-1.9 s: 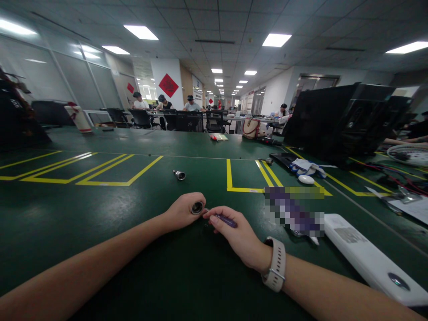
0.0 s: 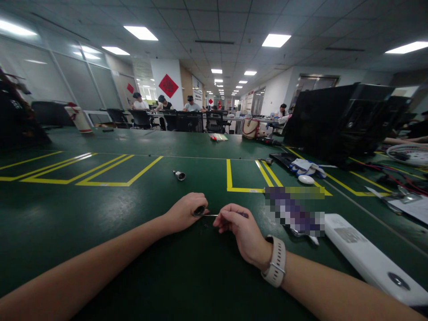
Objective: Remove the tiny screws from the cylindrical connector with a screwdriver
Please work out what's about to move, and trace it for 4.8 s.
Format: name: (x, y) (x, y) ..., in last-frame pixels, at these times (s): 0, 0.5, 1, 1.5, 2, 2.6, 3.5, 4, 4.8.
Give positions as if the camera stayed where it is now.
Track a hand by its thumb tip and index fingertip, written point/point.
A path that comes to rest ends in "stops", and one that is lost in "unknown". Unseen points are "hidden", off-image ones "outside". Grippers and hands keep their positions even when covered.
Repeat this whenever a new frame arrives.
metal cylindrical connector: (199, 210) (197, 203) (197, 201) (198, 205) (197, 204) (197, 205) (186, 206) (194, 218) (194, 217)
purple-handled screwdriver: (227, 215) (231, 214) (231, 210) (233, 209) (234, 208) (236, 218) (227, 224) stops
left hand: (207, 211)/(202, 214) (204, 204)/(198, 206) (209, 201)/(198, 203) (207, 205)/(204, 207) (207, 200)/(204, 193) (197, 189)/(194, 196) (188, 204)/(191, 198) (195, 219)/(198, 207) (194, 217)/(197, 206)
right hand: (221, 212)/(220, 219) (226, 210)/(224, 219) (224, 208)/(222, 211) (225, 207)/(223, 208) (225, 204)/(222, 201) (224, 203)/(228, 221) (212, 212)/(210, 230) (210, 217)/(207, 233) (211, 215)/(209, 229)

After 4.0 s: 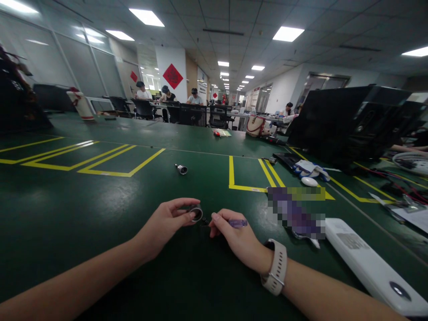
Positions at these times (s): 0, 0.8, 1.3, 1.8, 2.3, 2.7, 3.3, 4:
metal cylindrical connector: (196, 214) (197, 213) (196, 213) (198, 212) (197, 216) (195, 220) (194, 222) (197, 217)
purple-handled screwdriver: (227, 224) (229, 223) (232, 223) (231, 227) (221, 241) (219, 247) (218, 248) (229, 232)
right hand: (213, 214)/(209, 230) (214, 213)/(211, 226) (220, 211)/(215, 227) (218, 217)/(213, 228) (209, 235)/(204, 240) (205, 243)/(202, 250) (204, 245)/(200, 251) (214, 228)/(211, 233)

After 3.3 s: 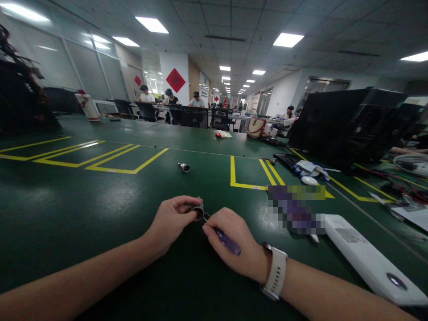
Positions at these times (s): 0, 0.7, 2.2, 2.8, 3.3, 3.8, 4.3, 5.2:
metal cylindrical connector: (198, 212) (201, 208) (203, 204) (207, 209) (206, 207) (201, 205) (201, 211) (199, 212)
purple-handled screwdriver: (221, 235) (231, 220) (231, 220) (236, 218) (231, 220) (233, 225) (224, 235) (221, 243)
right hand: (208, 231)/(204, 237) (217, 216)/(214, 222) (218, 212)/(216, 226) (222, 205)/(220, 223) (218, 210)/(216, 228) (221, 212)/(216, 227) (211, 226)/(209, 238) (207, 233)/(206, 242)

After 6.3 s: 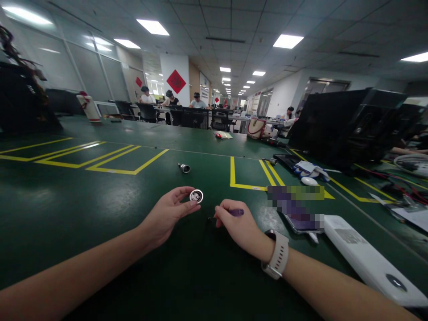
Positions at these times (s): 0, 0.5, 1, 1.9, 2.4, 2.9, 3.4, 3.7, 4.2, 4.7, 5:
metal cylindrical connector: (196, 196) (197, 198) (202, 205) (196, 211) (197, 206) (198, 207) (200, 206) (202, 208) (202, 213) stops
purple-handled screwdriver: (227, 214) (233, 217) (227, 223) (234, 218) (239, 218) (235, 214) (238, 217) (232, 224) (226, 230) stops
left hand: (198, 202)/(196, 190) (200, 202)/(199, 190) (203, 208)/(205, 196) (202, 207)/(206, 203) (200, 209)/(202, 196) (201, 211)/(201, 199) (204, 210)/(203, 198) (204, 211)/(203, 200) (203, 213)/(205, 208) (204, 214)/(208, 208) (204, 213)/(208, 206)
right hand: (216, 208)/(215, 221) (222, 206)/(217, 220) (215, 214)/(208, 221) (222, 205)/(217, 222) (231, 198)/(233, 219) (227, 197)/(227, 217) (230, 199)/(227, 219) (217, 215)/(218, 225) (213, 223)/(214, 231) stops

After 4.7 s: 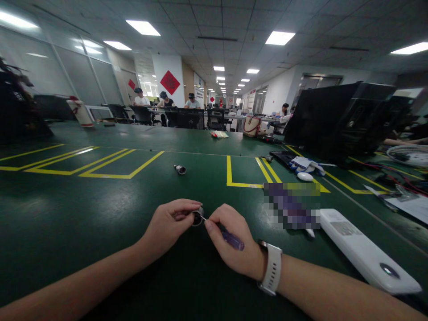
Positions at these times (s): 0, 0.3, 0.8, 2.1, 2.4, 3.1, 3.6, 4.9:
metal cylindrical connector: (197, 217) (197, 216) (198, 217) (197, 215) (197, 216) (192, 208) (196, 205) (190, 200)
purple-handled screwdriver: (222, 233) (222, 232) (221, 234) (220, 232) (218, 236) (226, 213) (231, 209) (218, 208)
left hand: (199, 216)/(203, 209) (198, 215)/(202, 207) (198, 218)/(203, 209) (199, 215)/(203, 207) (198, 216)/(202, 207) (189, 213)/(201, 202) (202, 213)/(203, 202) (202, 202)/(194, 204)
right hand: (208, 225)/(210, 234) (209, 225)/(209, 234) (207, 228)/(208, 237) (207, 225)/(209, 235) (204, 230)/(205, 239) (217, 202)/(216, 213) (221, 197)/(222, 208) (208, 209)/(202, 209)

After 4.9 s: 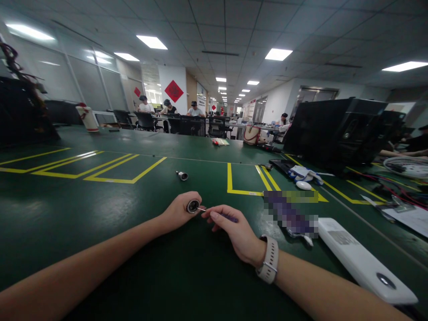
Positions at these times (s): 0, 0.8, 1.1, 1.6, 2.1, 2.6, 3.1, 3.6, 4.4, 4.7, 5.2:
right hand: (211, 215)/(205, 215) (218, 208)/(211, 210) (215, 212)/(208, 215) (216, 212)/(208, 215) (215, 212)/(208, 213) (219, 210)/(213, 213) (221, 211)/(214, 215) (221, 212)/(216, 218) (220, 212)/(214, 218) (210, 219)/(204, 222) (214, 215)/(207, 220)

